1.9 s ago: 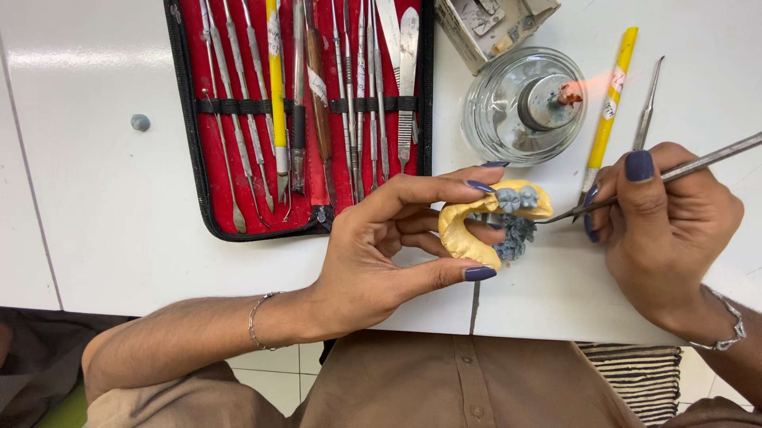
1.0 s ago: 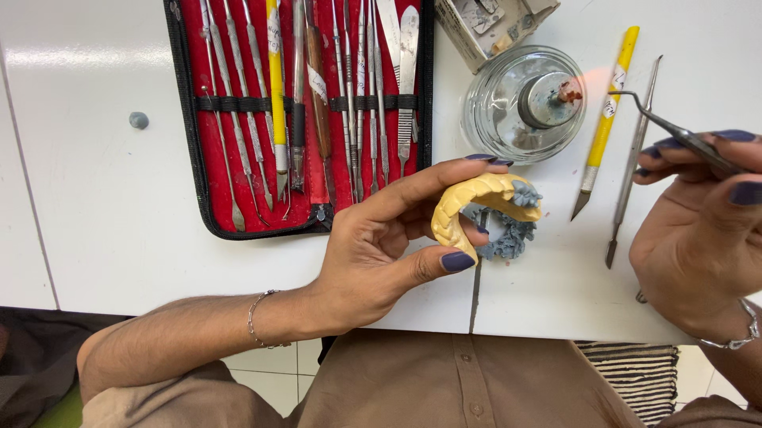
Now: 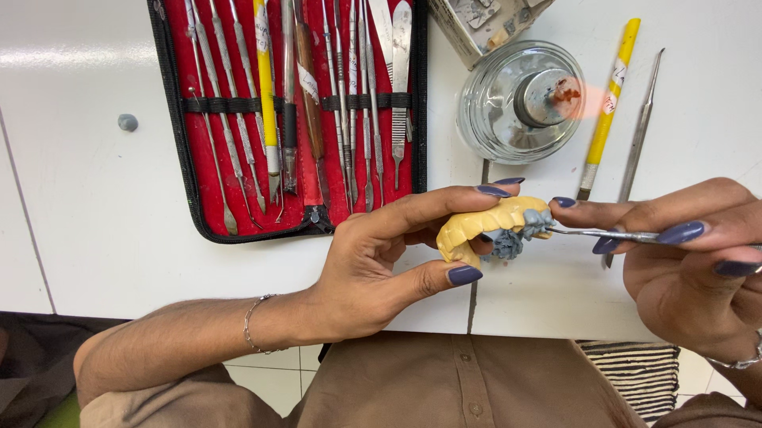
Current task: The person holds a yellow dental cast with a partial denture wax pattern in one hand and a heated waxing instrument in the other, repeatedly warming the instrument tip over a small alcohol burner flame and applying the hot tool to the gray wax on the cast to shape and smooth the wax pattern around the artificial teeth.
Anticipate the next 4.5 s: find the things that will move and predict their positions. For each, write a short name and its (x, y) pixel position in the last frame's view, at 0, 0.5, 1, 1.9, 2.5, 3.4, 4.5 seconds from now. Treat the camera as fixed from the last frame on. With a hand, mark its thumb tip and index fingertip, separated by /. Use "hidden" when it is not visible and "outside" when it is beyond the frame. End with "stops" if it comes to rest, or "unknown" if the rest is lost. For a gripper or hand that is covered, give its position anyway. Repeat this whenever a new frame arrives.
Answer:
yellow dental cast with gray wax teeth: (489, 224) (489, 224) (488, 223) (486, 224) (486, 223) (482, 219) (479, 208)
metal waxing instrument with curved tip: (667, 239) (667, 240) (665, 240) (662, 235) (660, 241) (654, 250) (682, 148)
left hand: (466, 277)/(481, 208) (463, 277)/(481, 207) (463, 277)/(477, 206) (462, 276)/(476, 208) (462, 278)/(475, 207) (460, 271)/(470, 185) (459, 248)/(469, 170)
right hand: (739, 255)/(669, 217) (730, 255)/(667, 212) (710, 258)/(662, 213) (711, 256)/(663, 204) (701, 260)/(658, 212) (677, 259)/(654, 220) (693, 179)/(681, 155)

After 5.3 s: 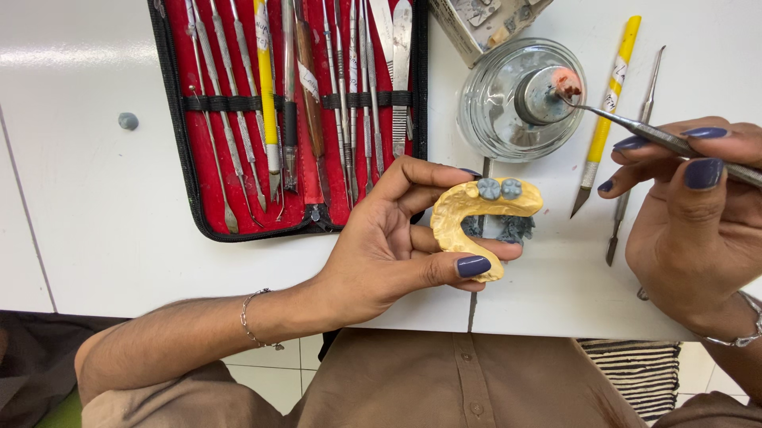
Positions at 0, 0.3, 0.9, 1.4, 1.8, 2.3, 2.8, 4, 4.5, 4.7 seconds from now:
yellow dental cast with gray wax teeth: (479, 218) (474, 218) (455, 197) (464, 203) (480, 219) (485, 217) (490, 232) stops
metal waxing instrument with curved tip: (679, 144) (682, 143) (656, 163) (650, 142) (693, 132) (676, 188) (654, 240) (652, 241) (651, 248) (650, 250)
left hand: (462, 258)/(463, 187) (463, 261)/(461, 179) (421, 208)/(434, 158) (416, 190)/(461, 161) (436, 206)/(477, 170) (442, 215)/(485, 167) (449, 221)/(496, 183) (447, 224)/(498, 189) stops
right hand: (688, 178)/(685, 157) (698, 175)/(689, 153) (626, 159)/(618, 171) (594, 153)/(592, 165) (711, 161)/(679, 159) (724, 223)/(680, 189) (720, 264)/(672, 230) (713, 264)/(670, 230) (722, 272)/(671, 240) (717, 274)/(670, 239)

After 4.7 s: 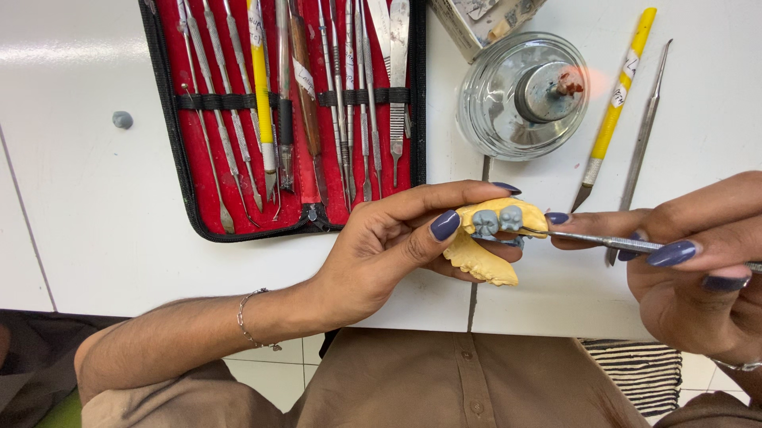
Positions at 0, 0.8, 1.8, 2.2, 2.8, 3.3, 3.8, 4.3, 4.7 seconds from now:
metal waxing instrument with curved tip: (655, 248) (653, 256) (657, 245) (656, 249) (694, 134) (682, 130) (663, 170) (651, 146) (679, 156)
left hand: (446, 226)/(500, 189) (448, 224)/(494, 184) (447, 235)/(499, 190) (445, 236)/(497, 192) (448, 227)/(496, 199) (454, 249)/(489, 198) (436, 247)/(459, 178) (444, 251)/(463, 196) (452, 258)/(478, 192)
right hand: (724, 274)/(675, 238) (672, 279)/(652, 238) (715, 275)/(672, 240) (718, 276)/(672, 239) (738, 192)/(685, 167) (722, 172)/(690, 150) (671, 149)/(643, 183) (600, 148)/(583, 169) (715, 152)/(668, 166)

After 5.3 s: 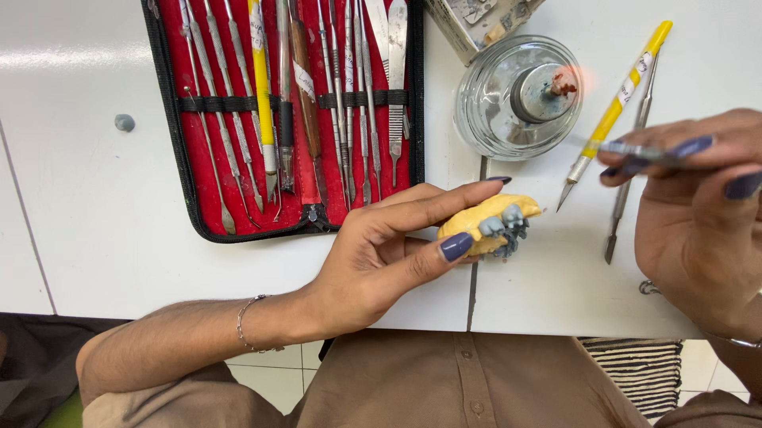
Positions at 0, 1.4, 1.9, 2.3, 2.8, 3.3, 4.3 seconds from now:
yellow dental cast with gray wax teeth: (487, 224) (488, 237) (486, 237) (485, 238) (486, 238) (488, 238) (467, 225)
metal waxing instrument with curved tip: (673, 158) (646, 248) (645, 248) (645, 247) (649, 243) (685, 149) (647, 160)
left hand: (455, 254)/(485, 190) (465, 274)/(489, 219) (463, 274)/(488, 218) (463, 273)/(489, 219) (463, 274)/(490, 221) (459, 272)/(489, 212) (430, 215)/(455, 166)
right hand: (719, 191)/(662, 166) (720, 263)/(649, 235) (702, 256)/(646, 235) (715, 255)/(650, 230) (716, 249)/(655, 226) (735, 191)/(676, 180) (646, 147)/(618, 185)

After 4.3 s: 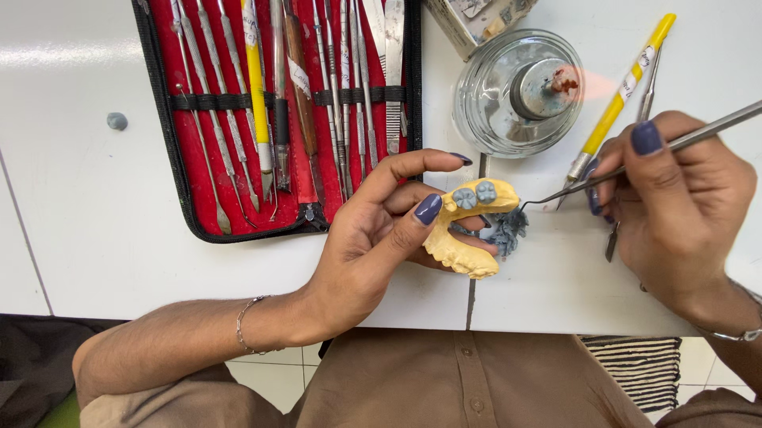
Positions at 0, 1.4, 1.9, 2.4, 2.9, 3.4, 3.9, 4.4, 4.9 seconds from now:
yellow dental cast with gray wax teeth: (467, 222) (479, 195) (485, 211) (484, 213) (486, 214) stops
metal waxing instrument with curved tip: (649, 156) (670, 132) (648, 211) (642, 216) (641, 218) (643, 219) (641, 224) (640, 223) (646, 221)
left hand: (430, 212)/(455, 163) (432, 207)/(448, 139) (444, 225)/(459, 167) (448, 234)/(459, 164) (447, 237)/(456, 167) (449, 239)/(459, 168) (446, 242)/(457, 169) stops
right hand: (649, 142)/(619, 181) (720, 180)/(674, 153) (723, 231)/(660, 194) (697, 232)/(651, 195) (682, 237)/(645, 200) (694, 241)/(650, 204) (679, 241)/(641, 207) (683, 238)/(640, 202) (697, 243)/(631, 212)

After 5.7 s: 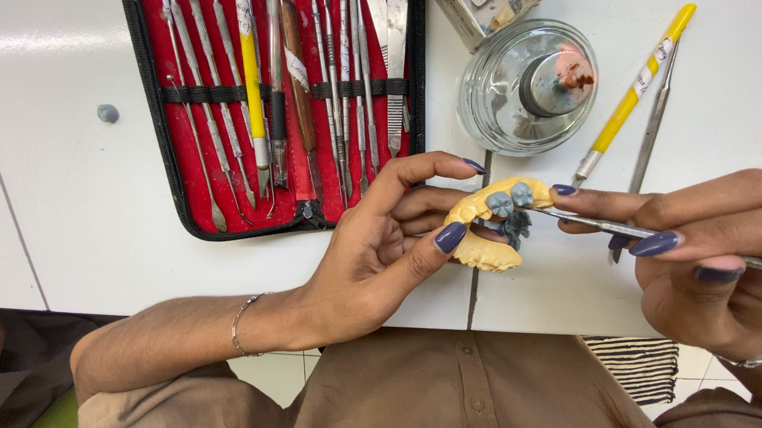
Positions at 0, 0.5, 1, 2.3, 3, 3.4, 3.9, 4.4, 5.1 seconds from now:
yellow dental cast with gray wax teeth: (492, 219) (493, 220) (494, 221) (494, 224) (495, 224) (496, 224) (497, 222) (502, 223) (470, 227)
metal waxing instrument with curved tip: (652, 237) (655, 230) (656, 226) (660, 235) (660, 232) (664, 229) (672, 237) (669, 261) (694, 179)
left hand: (450, 246)/(459, 169) (449, 246)/(456, 177) (451, 250)/(458, 180) (456, 255)/(458, 186) (453, 256)/(459, 188) (450, 246)/(465, 181) (455, 251)/(470, 184) (460, 267)/(482, 208) (425, 202)/(473, 183)
right hand: (696, 265)/(643, 223) (711, 260)/(628, 233) (702, 257)/(647, 226) (735, 265)/(627, 243) (738, 265)/(619, 248) (727, 270)/(616, 244) (722, 285)/(612, 245) (727, 294)/(606, 243) (761, 237)/(691, 196)

